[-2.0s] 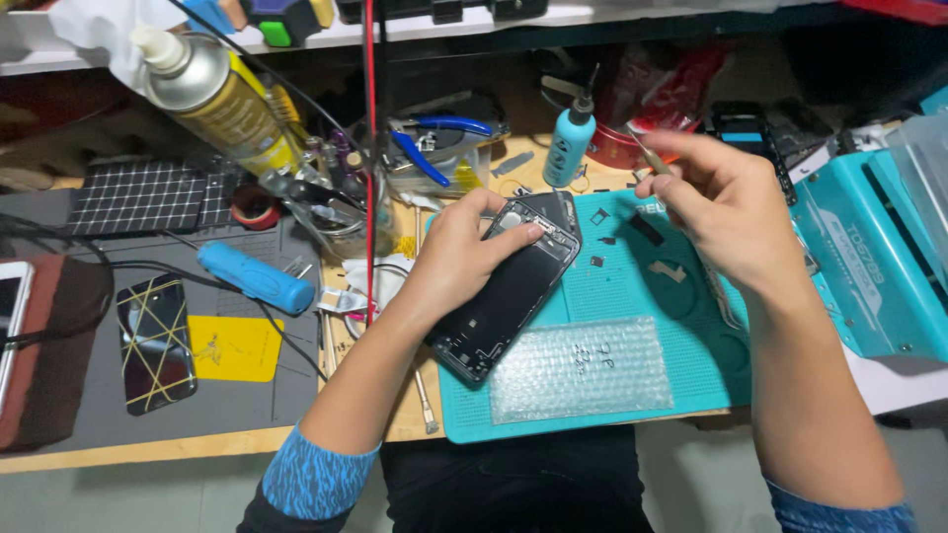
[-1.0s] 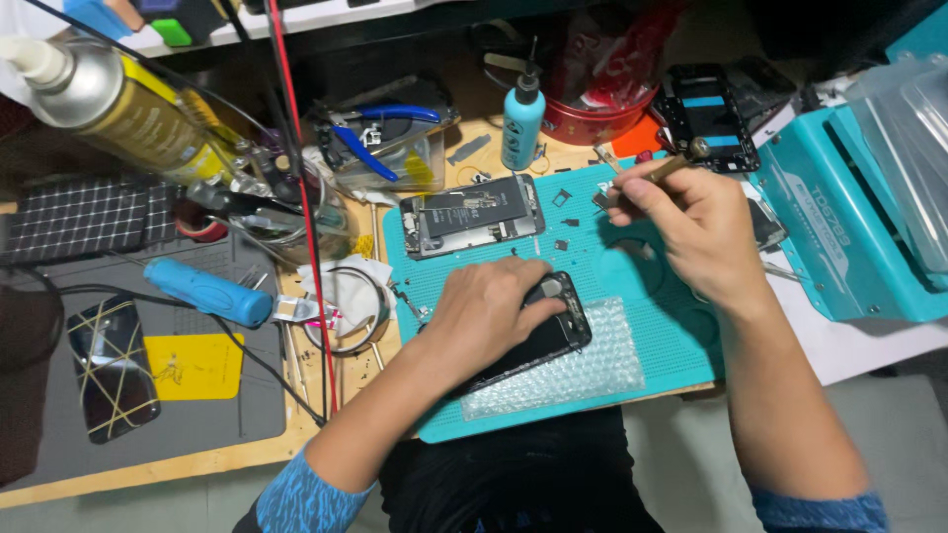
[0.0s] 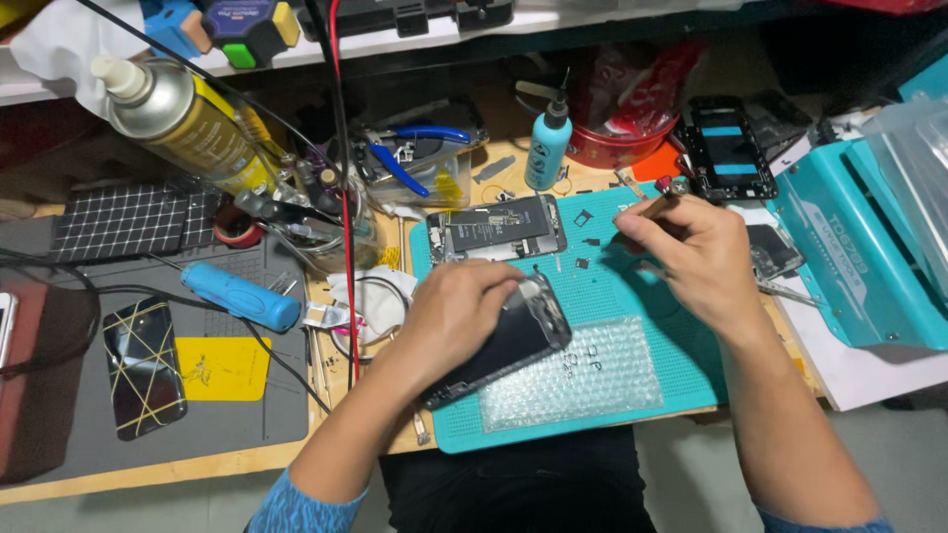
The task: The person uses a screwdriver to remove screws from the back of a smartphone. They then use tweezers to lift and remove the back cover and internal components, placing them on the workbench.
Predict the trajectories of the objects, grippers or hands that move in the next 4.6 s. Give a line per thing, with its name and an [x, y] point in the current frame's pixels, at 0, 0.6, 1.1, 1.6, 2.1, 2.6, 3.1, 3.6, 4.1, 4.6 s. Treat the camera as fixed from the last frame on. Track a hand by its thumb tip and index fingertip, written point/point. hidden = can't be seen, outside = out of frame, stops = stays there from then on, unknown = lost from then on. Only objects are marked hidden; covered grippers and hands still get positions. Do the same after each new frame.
black phone back housing: [496, 341] [513, 351] [520, 352] [525, 343] [509, 332] [508, 326] [544, 280] [541, 299] [534, 311] [531, 307]
brass precision screwdriver: [655, 207] [638, 212] [645, 196] [608, 221] [607, 222] [621, 210] [631, 202] [605, 209] [592, 209] [591, 208]
left hand: [511, 283]/[519, 277] [527, 295]/[534, 288] [535, 296]/[542, 288] [538, 286]/[543, 277] [518, 276]/[519, 268] [512, 271]/[514, 260] [504, 243]/[502, 228] [533, 253]/[530, 243] [523, 251]/[521, 242] [522, 248]/[514, 250]
right hand: [627, 221]/[624, 220] [616, 221]/[610, 216] [633, 208]/[641, 219] [594, 240]/[603, 229] [599, 241]/[611, 236] [613, 223]/[617, 213] [576, 228]/[578, 204] [567, 239]/[548, 221] [556, 241]/[540, 215] [556, 240]/[538, 212]

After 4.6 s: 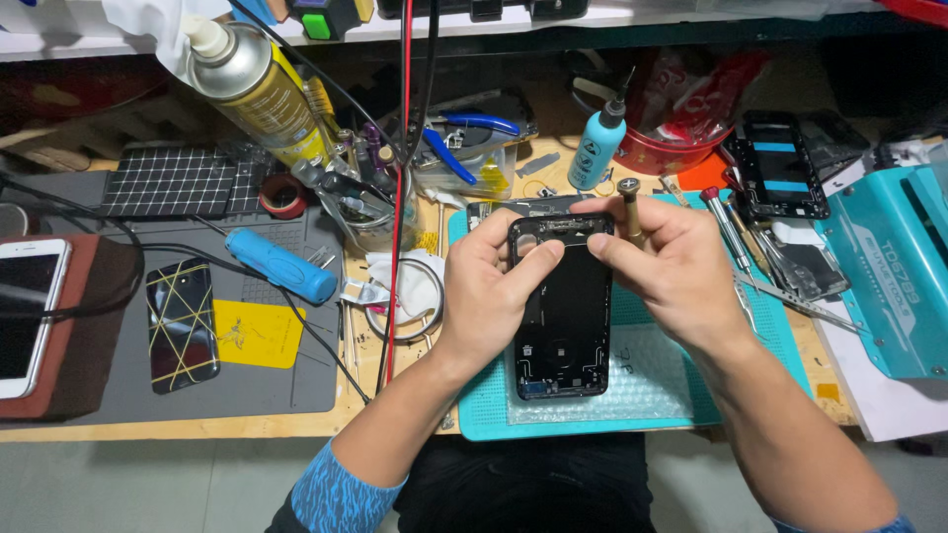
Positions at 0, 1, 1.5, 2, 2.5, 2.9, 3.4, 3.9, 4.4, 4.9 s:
black phone back housing: [561, 305] [547, 301] [551, 301] [560, 308] [582, 359] [560, 352] [549, 356] stops
brass precision screwdriver: [633, 212] [669, 188] [658, 194] [640, 219] [751, 182] [718, 192] [682, 205] [634, 243] [726, 198] [752, 203]
bubble wrap sheet: [601, 375] [601, 375] [601, 375] [601, 375] [602, 371] [583, 350] [566, 358] stops
left hand: [558, 245]/[550, 247] [555, 244]/[558, 229] [567, 247]/[565, 217] [598, 330]/[573, 221] [610, 419]/[632, 297] [595, 407]/[621, 293] [587, 422]/[613, 305] [592, 376]/[585, 289] [559, 264]/[556, 232] [614, 223]/[622, 221]
right hand: [593, 241]/[577, 212] [628, 205]/[614, 198] [618, 213]/[607, 213] [611, 247]/[603, 239] [717, 182]/[705, 207] [685, 195]/[712, 227] [653, 221]/[656, 224] [621, 267]/[622, 253] [739, 164]/[708, 201] [714, 207]/[723, 202]

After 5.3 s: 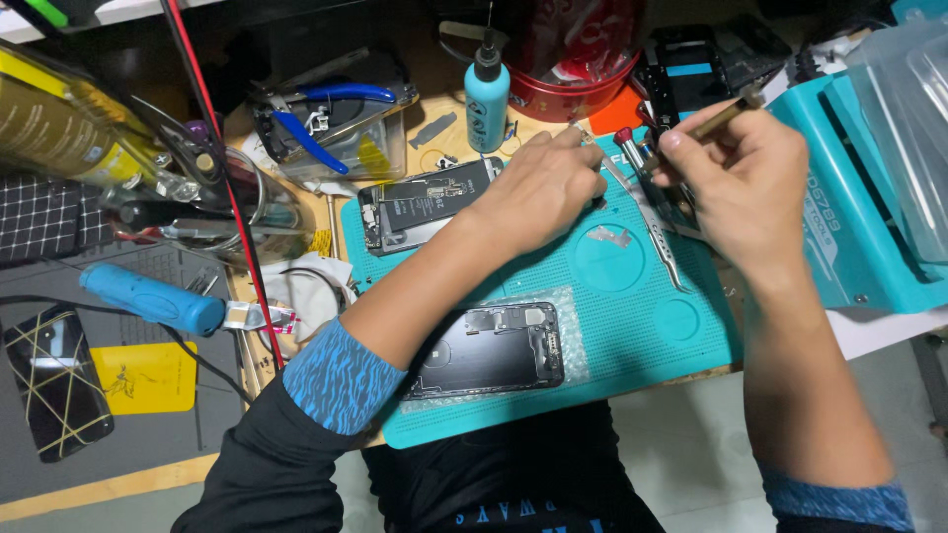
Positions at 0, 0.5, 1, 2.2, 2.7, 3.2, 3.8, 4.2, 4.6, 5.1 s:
brass precision screwdriver: [708, 127] [688, 147] [707, 145] [649, 160] [638, 178] [634, 183] [628, 197] [630, 195] [631, 193] [623, 196]
small black rectangular plate: [580, 174] [565, 153] [549, 131] [584, 193] stops
left hand: [588, 199]/[584, 197] [591, 197]/[592, 177] [543, 136]/[549, 113] [489, 200]/[491, 190] [493, 223]/[493, 210] [506, 233]/[508, 221] [515, 240]/[513, 229] stops
right hand: [669, 134]/[674, 136] [653, 151]/[657, 152] [674, 144]/[675, 145] [612, 173]/[613, 165] [609, 194]/[612, 186] [604, 198]/[609, 190] [598, 211]/[605, 204] [601, 210]/[605, 206] [600, 205]/[604, 200] [591, 210]/[595, 206]

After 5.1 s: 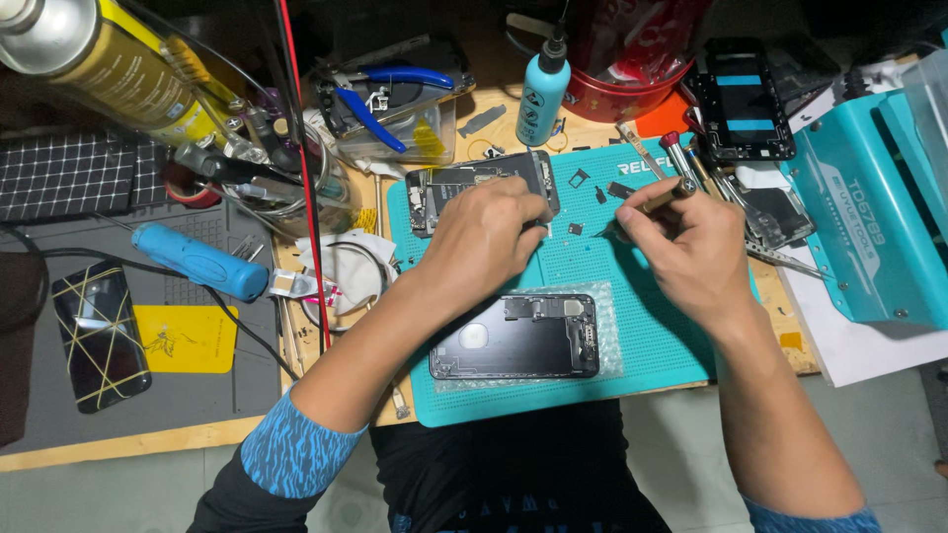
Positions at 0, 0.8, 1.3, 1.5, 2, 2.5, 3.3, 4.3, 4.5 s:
brass precision screwdriver: [658, 201] [718, 180] [725, 181] [725, 182] [717, 178] [721, 185] [673, 191] [699, 166] [672, 154]
left hand: [541, 236]/[542, 220] [595, 233]/[592, 199] [620, 233]/[612, 212] [618, 235]/[612, 211] [610, 212]/[603, 209] [591, 221]/[592, 224] [585, 208]/[590, 192] [581, 222]/[580, 187] [568, 224]/[563, 197]
right hand: [625, 213]/[629, 209] [701, 172]/[692, 174] [713, 172]/[699, 182] [708, 175]/[700, 178] [696, 168]/[689, 171] [678, 182]/[685, 182] [641, 198]/[644, 194] [686, 159]/[675, 162] [667, 146]/[651, 158]

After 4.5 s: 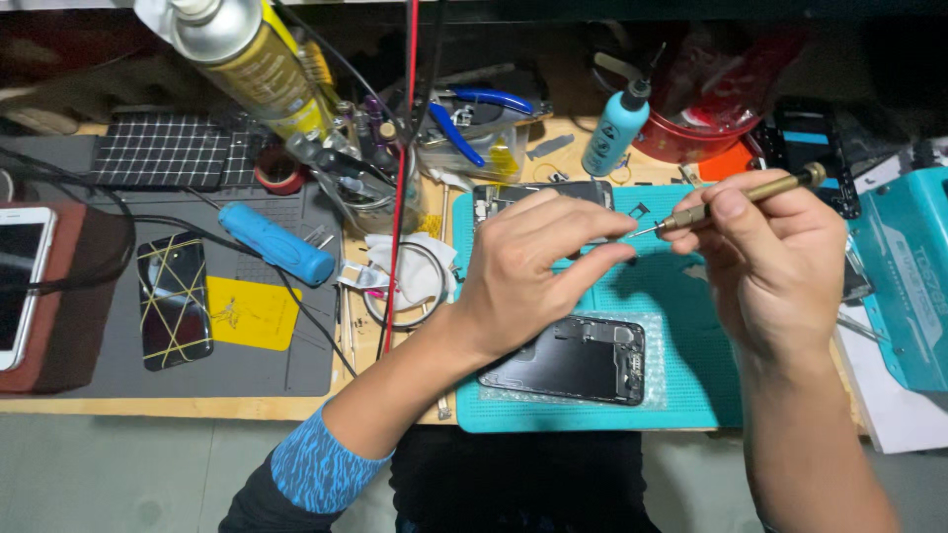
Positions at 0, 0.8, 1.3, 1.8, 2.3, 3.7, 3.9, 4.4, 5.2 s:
black phone back housing: [561, 357] [561, 357] [561, 357] [561, 357] [559, 355] [552, 320] [549, 256] [567, 271] [563, 275]
brass precision screwdriver: [733, 200] [734, 234] [731, 236] [735, 240] [771, 241] [778, 242] [760, 218] [675, 228] [672, 232]
left hand: [628, 252]/[628, 226] [600, 269]/[586, 248] [598, 266]/[586, 250] [609, 273]/[588, 237] [573, 399]/[572, 323] [573, 323]/[583, 290] [556, 227]/[574, 199] [566, 265]/[595, 169] [569, 269]/[598, 175]
right hand: [729, 191]/[711, 201] [708, 232]/[712, 223] [694, 233]/[700, 222] [701, 232]/[706, 217] [734, 229]/[751, 218] [764, 219]/[786, 237] [771, 202]/[780, 201] [662, 210]/[681, 201] [651, 213]/[676, 210]

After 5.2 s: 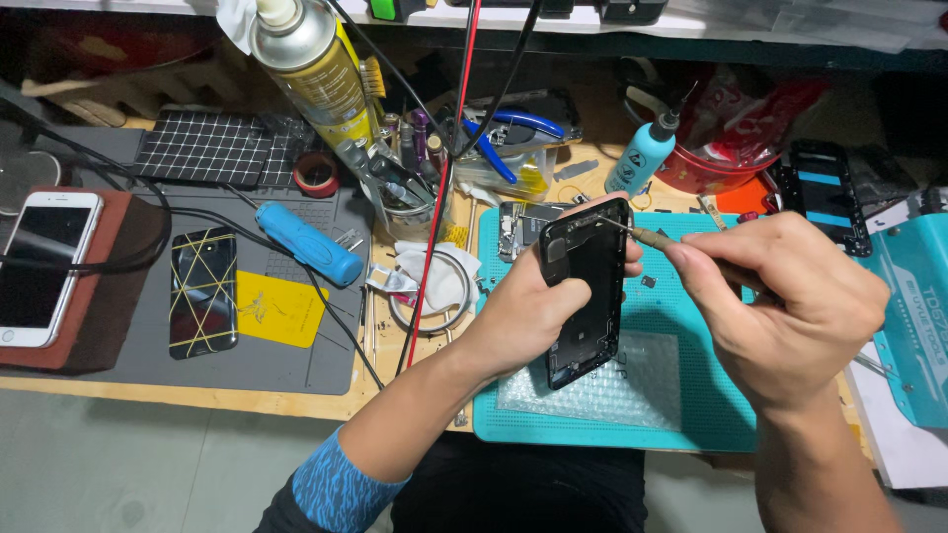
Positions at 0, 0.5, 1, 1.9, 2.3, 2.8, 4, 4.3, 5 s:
black phone back housing: [584, 292] [582, 292] [580, 294] [578, 300] [582, 308] stops
brass precision screwdriver: [693, 256] [688, 259] [690, 263] [685, 269] [656, 275] [686, 271] [700, 267] [707, 265] [685, 266]
left hand: [588, 287]/[621, 200] [582, 289]/[618, 203] [583, 292]/[616, 203] [585, 289]/[612, 206] [588, 291]/[620, 219] [590, 308]/[639, 243] [579, 285]/[638, 228] [579, 285]/[640, 228] [590, 283]/[636, 252]
right hand: [674, 238]/[699, 236] [670, 241]/[691, 239] [669, 247]/[688, 240] [664, 258]/[680, 245] [631, 269]/[654, 251] [668, 257]/[688, 241] [686, 259]/[707, 244] [690, 257]/[713, 241] [671, 258]/[691, 243]

